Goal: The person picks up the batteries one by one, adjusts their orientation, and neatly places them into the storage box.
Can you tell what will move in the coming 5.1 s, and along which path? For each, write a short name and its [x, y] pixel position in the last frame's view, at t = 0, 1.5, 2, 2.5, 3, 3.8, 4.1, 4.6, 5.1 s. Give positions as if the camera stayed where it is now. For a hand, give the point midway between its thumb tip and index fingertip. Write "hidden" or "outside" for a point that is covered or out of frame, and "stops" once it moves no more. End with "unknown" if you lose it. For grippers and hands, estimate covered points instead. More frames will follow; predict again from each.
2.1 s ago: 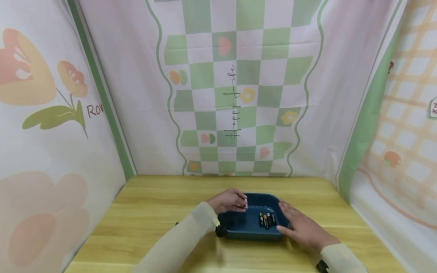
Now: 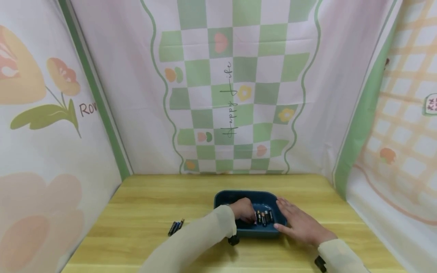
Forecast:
left hand: [264, 219] [254, 213] [242, 210] [226, 210] [213, 213] [183, 216] [181, 220] [181, 222] [178, 222]

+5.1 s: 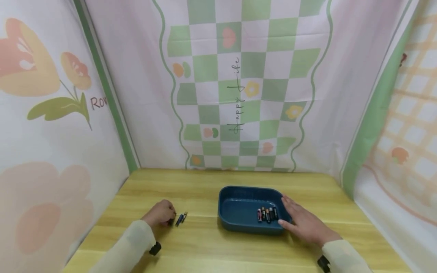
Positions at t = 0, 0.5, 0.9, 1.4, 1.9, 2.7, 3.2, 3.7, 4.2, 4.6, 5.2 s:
black battery: [171, 220] [171, 217] [170, 213] [170, 208] [173, 204] [185, 194] [193, 192] [204, 191] [215, 190] [226, 192] [242, 195]
left hand: [183, 216] [183, 213] [181, 210] [182, 205] [184, 200] [195, 191] [203, 188] [214, 188] [226, 187] [237, 188] [254, 191]

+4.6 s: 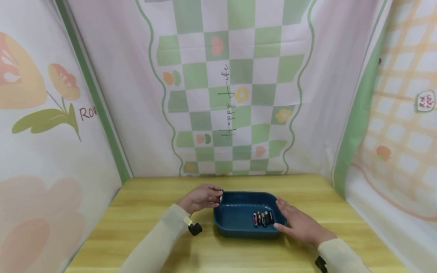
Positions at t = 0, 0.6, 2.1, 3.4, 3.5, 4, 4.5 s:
black battery: [221, 197] [237, 199] [251, 213] [252, 218] stops
left hand: [232, 193] [248, 194] [261, 209] [260, 214] [260, 214] [260, 211] [252, 205]

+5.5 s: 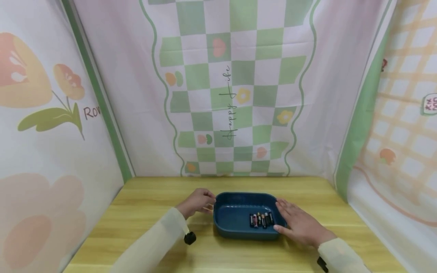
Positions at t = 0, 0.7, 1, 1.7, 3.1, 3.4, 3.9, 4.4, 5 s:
blue battery: [173, 228] [173, 228] [173, 228] [173, 228] [170, 223] [169, 222] [172, 220] [173, 217] [182, 208]
left hand: [224, 200] [197, 204] [190, 209] [182, 219] [180, 224] [180, 221] [181, 220] [184, 216] [192, 206]

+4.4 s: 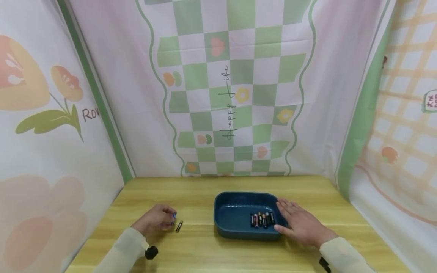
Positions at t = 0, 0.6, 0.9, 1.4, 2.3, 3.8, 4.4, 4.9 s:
blue battery: [173, 218] [182, 208] [187, 205] [195, 202] [213, 199] [241, 208] [245, 214] [244, 217]
left hand: [184, 217] [192, 206] [198, 202] [205, 200] [224, 197] [252, 207] [256, 211] [254, 213]

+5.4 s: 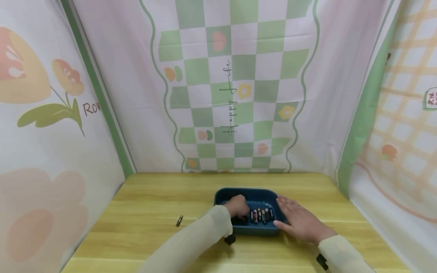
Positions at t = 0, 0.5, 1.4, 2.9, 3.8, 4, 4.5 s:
left hand: [253, 210] [255, 211] [248, 206] [205, 209] [189, 217] [189, 219] [190, 220]

